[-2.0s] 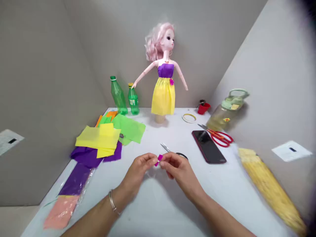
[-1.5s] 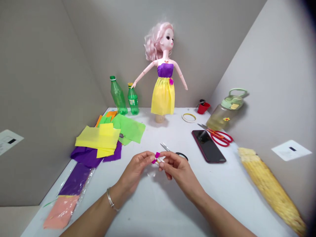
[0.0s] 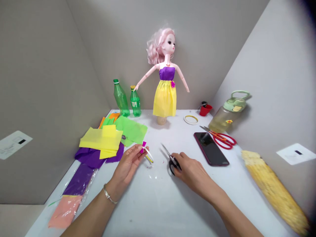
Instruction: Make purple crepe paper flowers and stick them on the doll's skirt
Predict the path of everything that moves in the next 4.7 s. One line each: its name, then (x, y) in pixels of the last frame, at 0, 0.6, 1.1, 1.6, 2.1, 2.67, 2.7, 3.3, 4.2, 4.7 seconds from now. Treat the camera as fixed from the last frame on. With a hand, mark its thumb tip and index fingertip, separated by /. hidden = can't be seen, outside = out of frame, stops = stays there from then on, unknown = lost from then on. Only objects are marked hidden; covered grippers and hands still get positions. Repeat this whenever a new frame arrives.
small magenta crepe paper piece: (143, 147) (141, 145) (144, 147) (145, 148) (146, 149) (139, 143) (139, 144) (148, 151) stops
black-handled scissors: (171, 159) (155, 168) (155, 166) (155, 166) (157, 166) (167, 157) (168, 155) stops
thin white tape roll: (149, 155) (147, 152) (150, 154) (150, 156) (149, 161) (142, 153) (142, 153) (153, 162) (166, 149) (165, 151)
left hand: (142, 147)/(142, 147) (139, 146)/(139, 147) (144, 148)/(143, 149) (145, 149)/(144, 151) (145, 148)/(145, 151) (137, 146)/(137, 146) (137, 146)/(137, 146) (147, 151)/(147, 151) stops
right hand: (178, 166)/(172, 160) (161, 166)/(149, 171) (160, 164)/(148, 169) (160, 164)/(149, 169) (160, 165)/(152, 171) (164, 160)/(165, 156) (165, 160)/(168, 154) (154, 175)/(156, 169) (169, 158)/(164, 155) (158, 173)/(152, 176)

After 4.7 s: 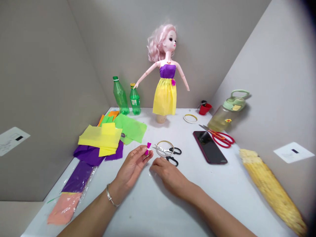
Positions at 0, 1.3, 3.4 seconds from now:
right hand: (157, 171)/(151, 174) (162, 178)/(157, 183) (179, 226)/(179, 232)

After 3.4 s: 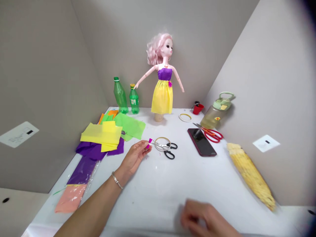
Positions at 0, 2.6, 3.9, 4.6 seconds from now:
small magenta crepe paper piece: (149, 143) (155, 147) stops
left hand: (148, 143)/(148, 144) (154, 146)/(154, 149) (155, 145)/(156, 151) (155, 147)/(157, 152)
right hand: (176, 206)/(176, 210) (174, 181)/(178, 188) (155, 148)/(156, 150) (157, 148)/(158, 153)

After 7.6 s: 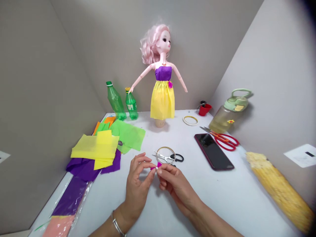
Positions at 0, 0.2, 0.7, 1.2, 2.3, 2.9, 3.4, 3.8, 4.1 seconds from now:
small magenta crepe paper piece: (157, 167) (158, 167) (159, 166) (158, 166) (158, 168) (161, 172) (159, 171) (157, 171) (161, 167)
left hand: (154, 169)/(155, 169) (154, 169)/(155, 170) (156, 170)/(156, 171) (154, 166)/(156, 168) (158, 173)/(157, 161) (158, 170)/(157, 173) stops

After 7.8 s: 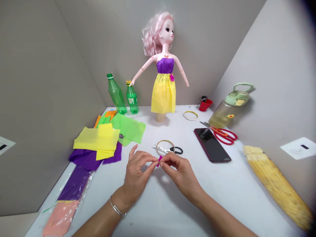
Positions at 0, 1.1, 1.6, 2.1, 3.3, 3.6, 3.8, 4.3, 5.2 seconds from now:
small magenta crepe paper piece: (159, 161) (159, 162) (160, 163) (160, 164) (157, 161) (151, 157) (151, 156) (148, 154) (152, 162)
thin white tape roll: (165, 147) (165, 147) (165, 147) (165, 147) (165, 147) (165, 147) (164, 148) (160, 149) (162, 160)
left hand: (156, 162)/(158, 163) (154, 159)/(154, 163) (154, 161)/(155, 165) (154, 161)/(154, 164) (155, 158)/(154, 159) (150, 153)/(149, 154) (149, 152)/(149, 154) (147, 150)/(147, 150) (153, 156)/(155, 158)
right hand: (161, 163)/(160, 168) (161, 163)/(162, 167) (161, 165)/(160, 163) (162, 167)/(160, 164) (163, 159)/(162, 155) (174, 148)/(171, 151) (167, 155)/(163, 153) (168, 154)/(166, 156) (172, 155)/(172, 161)

